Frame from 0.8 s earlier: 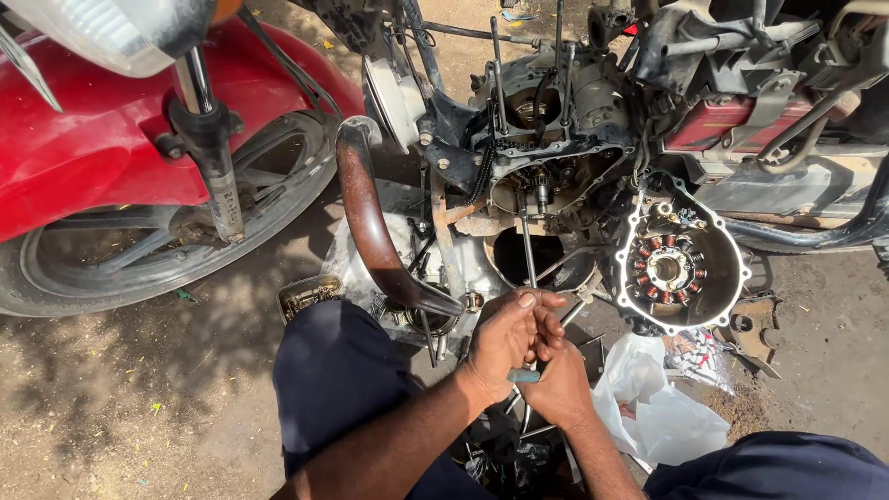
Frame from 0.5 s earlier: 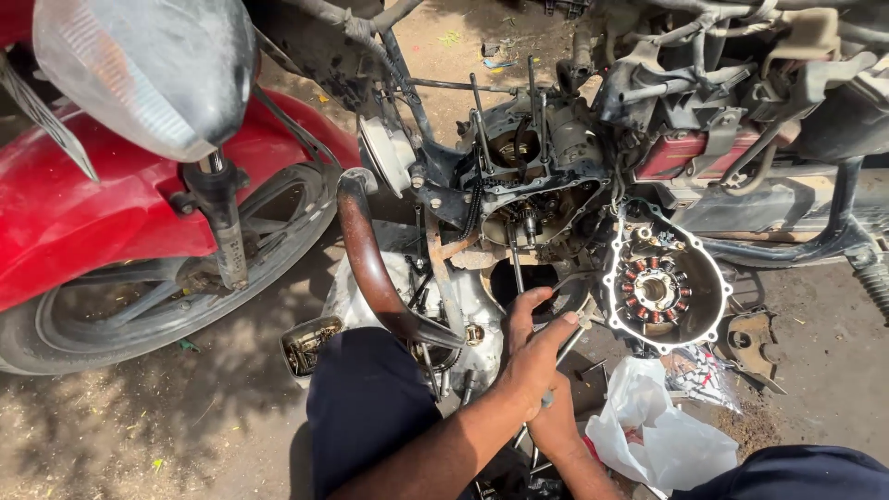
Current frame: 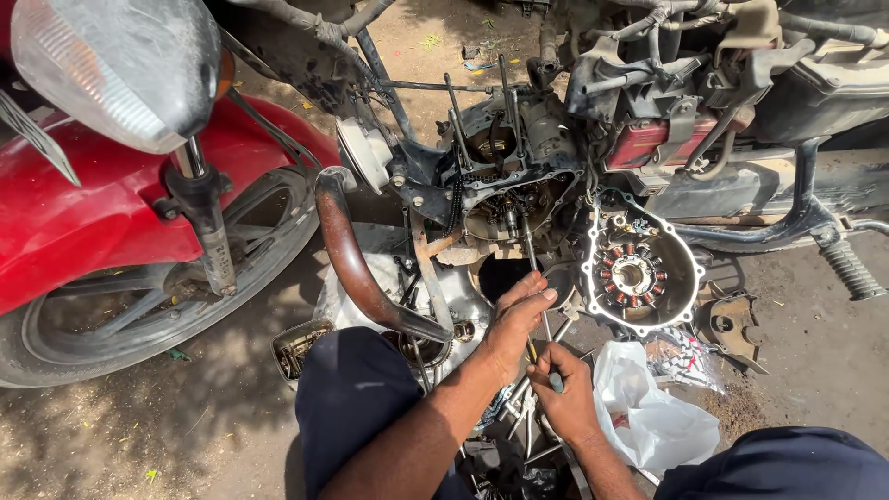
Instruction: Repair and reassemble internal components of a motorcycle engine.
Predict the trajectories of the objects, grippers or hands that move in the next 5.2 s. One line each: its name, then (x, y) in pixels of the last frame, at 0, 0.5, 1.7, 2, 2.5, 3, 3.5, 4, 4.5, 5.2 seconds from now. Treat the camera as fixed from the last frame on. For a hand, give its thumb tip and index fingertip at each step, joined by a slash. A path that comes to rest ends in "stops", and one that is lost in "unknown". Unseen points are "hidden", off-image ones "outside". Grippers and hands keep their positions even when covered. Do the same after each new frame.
T-handle socket wrench with teal grip: (540, 299) (544, 291) (544, 303) (537, 306) (553, 303) (563, 313) (560, 304) (548, 295) (533, 293) (519, 300)
left hand: (547, 295)/(536, 275) (571, 315)/(574, 293) (517, 284)/(535, 284) (508, 279)/(526, 282) (524, 283)/(545, 283) (660, 404)/(660, 367) (652, 370)/(646, 316) (535, 287)/(537, 259) (509, 269)/(523, 256) (485, 260)/(494, 252)
right hand: (533, 371)/(549, 376) (531, 370)/(543, 362) (535, 374)/(551, 370) (528, 378)/(545, 376) (545, 376)/(556, 374) (550, 363)/(558, 369) (565, 358)/(561, 354) (541, 359)/(560, 366) (522, 378)/(546, 381) (539, 358)/(539, 365)

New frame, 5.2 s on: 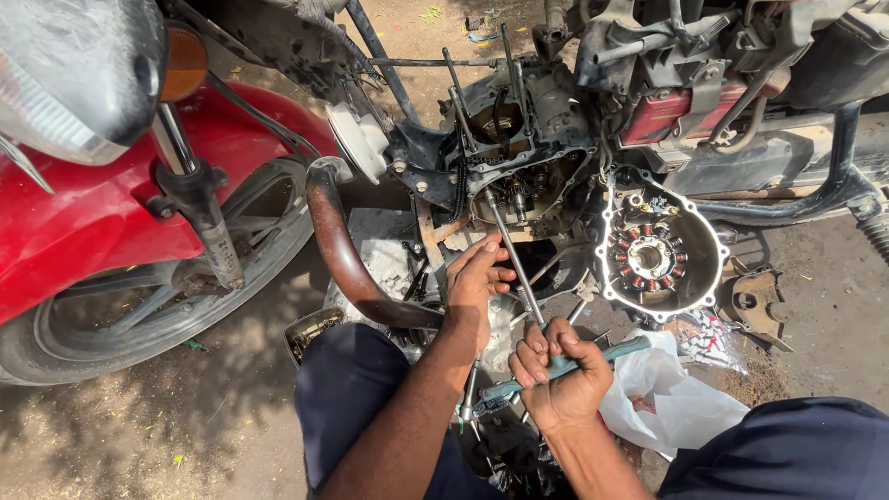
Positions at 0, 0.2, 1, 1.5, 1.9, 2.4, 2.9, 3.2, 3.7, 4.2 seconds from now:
T-handle socket wrench with teal grip: (526, 287) (521, 287) (520, 296) (533, 285) (568, 273) (583, 265) (577, 281) (570, 275) (545, 276) (526, 285)
left hand: (491, 245)/(501, 236) (491, 243)/(501, 236) (517, 260)/(516, 257) (523, 262)/(528, 260) (555, 256)/(559, 233) (544, 251)/(564, 231) (547, 266)/(565, 250) (550, 265)/(560, 250) (529, 255)/(540, 258) (513, 255)/(523, 266)
right hand: (548, 347)/(548, 355) (556, 329)/(540, 330) (522, 358)/(531, 315) (522, 361)/(545, 323) (552, 340)/(577, 300) (612, 323)/(583, 291) (583, 343)/(575, 306) (576, 335)/(577, 299) (550, 343)/(560, 310) (530, 352)/(542, 307)

